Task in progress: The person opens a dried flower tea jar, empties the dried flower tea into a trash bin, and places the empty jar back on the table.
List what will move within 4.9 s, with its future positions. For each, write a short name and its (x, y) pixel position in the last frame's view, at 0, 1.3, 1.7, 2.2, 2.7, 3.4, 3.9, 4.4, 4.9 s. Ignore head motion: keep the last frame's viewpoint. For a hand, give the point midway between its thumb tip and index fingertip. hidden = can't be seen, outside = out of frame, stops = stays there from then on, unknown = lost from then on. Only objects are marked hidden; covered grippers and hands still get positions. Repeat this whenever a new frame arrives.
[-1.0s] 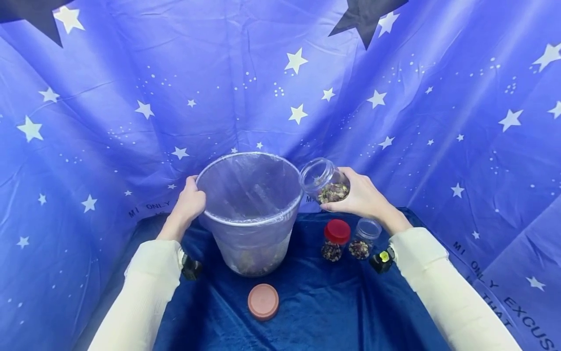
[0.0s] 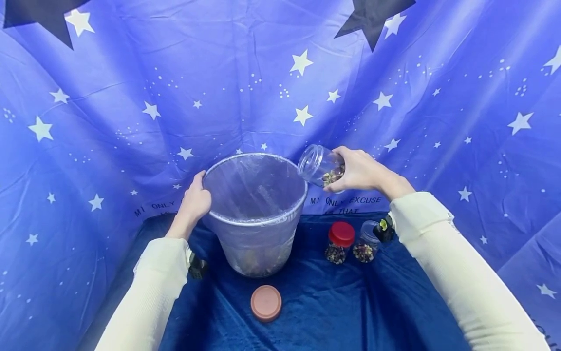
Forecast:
large clear open jar: (322, 167) (310, 168) (307, 169) (301, 169) (295, 172) (290, 178) (290, 177) (292, 173) (291, 171)
right hand: (336, 171) (326, 167) (323, 168) (318, 165) (313, 165) (306, 164) (308, 164) stops

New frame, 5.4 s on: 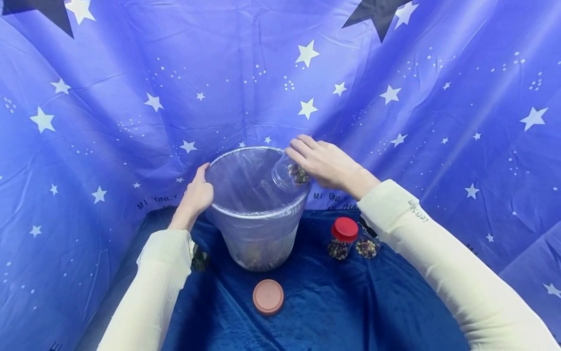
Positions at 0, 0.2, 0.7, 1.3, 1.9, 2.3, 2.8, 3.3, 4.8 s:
right hand: (308, 157) (306, 161) (309, 157) (302, 160) (298, 155) (291, 160) (287, 165) (281, 169) (287, 164)

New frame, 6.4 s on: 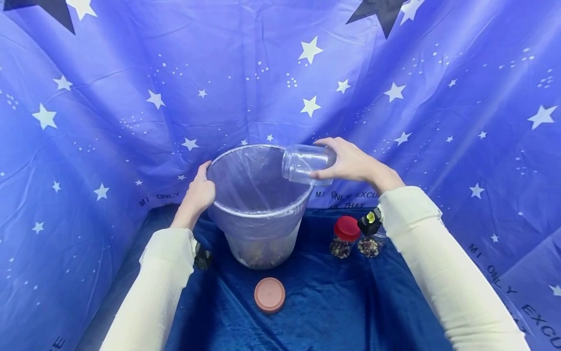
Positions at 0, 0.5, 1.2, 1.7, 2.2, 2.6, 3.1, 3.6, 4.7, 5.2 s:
large clear open jar: (309, 164) (309, 165) (316, 165) (321, 162) (333, 161) (338, 170) (349, 178) (353, 188) (348, 220) (345, 235)
right hand: (321, 158) (324, 164) (327, 162) (330, 161) (344, 159) (346, 171) (352, 175) (357, 184) (356, 219) (354, 234)

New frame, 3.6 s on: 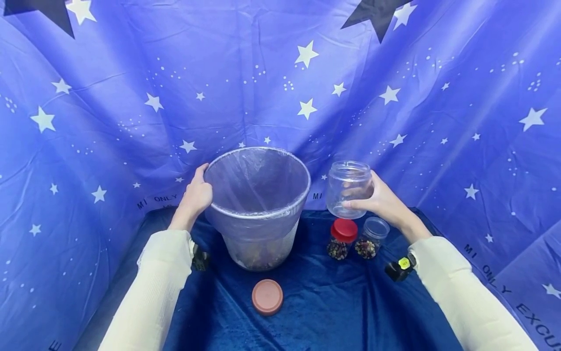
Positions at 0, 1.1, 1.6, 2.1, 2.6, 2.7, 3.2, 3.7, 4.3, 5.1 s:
large clear open jar: (349, 189) (345, 221) (342, 236) (336, 260) (334, 269) (334, 270) (332, 271) (335, 274) (339, 275) (345, 280)
right hand: (353, 185) (353, 220) (351, 235) (344, 260) (342, 269) (342, 269) (339, 272) (342, 273) (348, 278) (352, 284)

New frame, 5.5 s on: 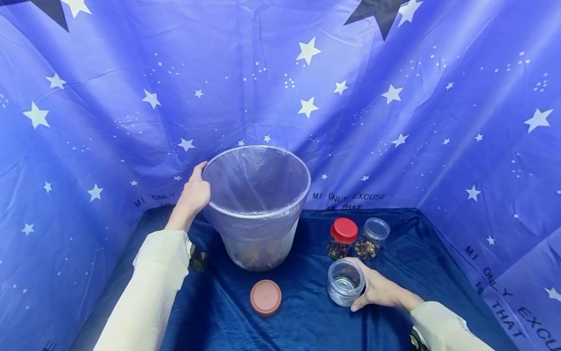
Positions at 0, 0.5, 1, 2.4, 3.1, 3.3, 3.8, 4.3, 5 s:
left hand: (210, 169) (209, 169) (209, 169) (210, 180) (205, 174) (204, 174) (196, 170) (216, 165) (248, 171)
right hand: (353, 286) (355, 285) (355, 287) (357, 289) (364, 282) (366, 278) (365, 262) (365, 249) (366, 236)

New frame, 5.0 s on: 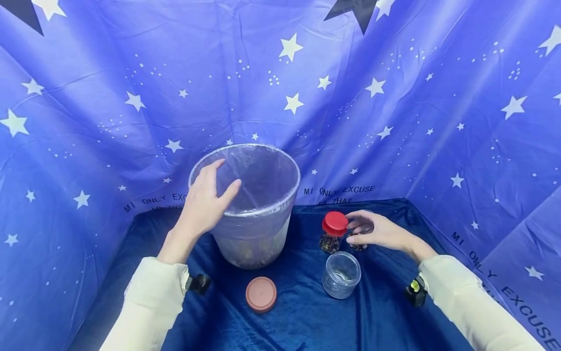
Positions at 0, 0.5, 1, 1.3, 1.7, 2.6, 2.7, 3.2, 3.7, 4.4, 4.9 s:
small tea jar with red lid: (332, 232) (332, 232) (332, 232) (332, 232) (332, 232) (330, 232) (330, 232) (325, 232) (322, 232) (317, 236) (315, 240)
left hand: (235, 169) (269, 175) (308, 190) (323, 205) (330, 222) (319, 249) (320, 252) (318, 254) (316, 252) (312, 247) (310, 246)
right hand: (356, 228) (359, 223) (359, 221) (355, 221) (349, 225) (341, 226) (341, 225) (332, 229) (328, 229) (322, 239) (321, 242)

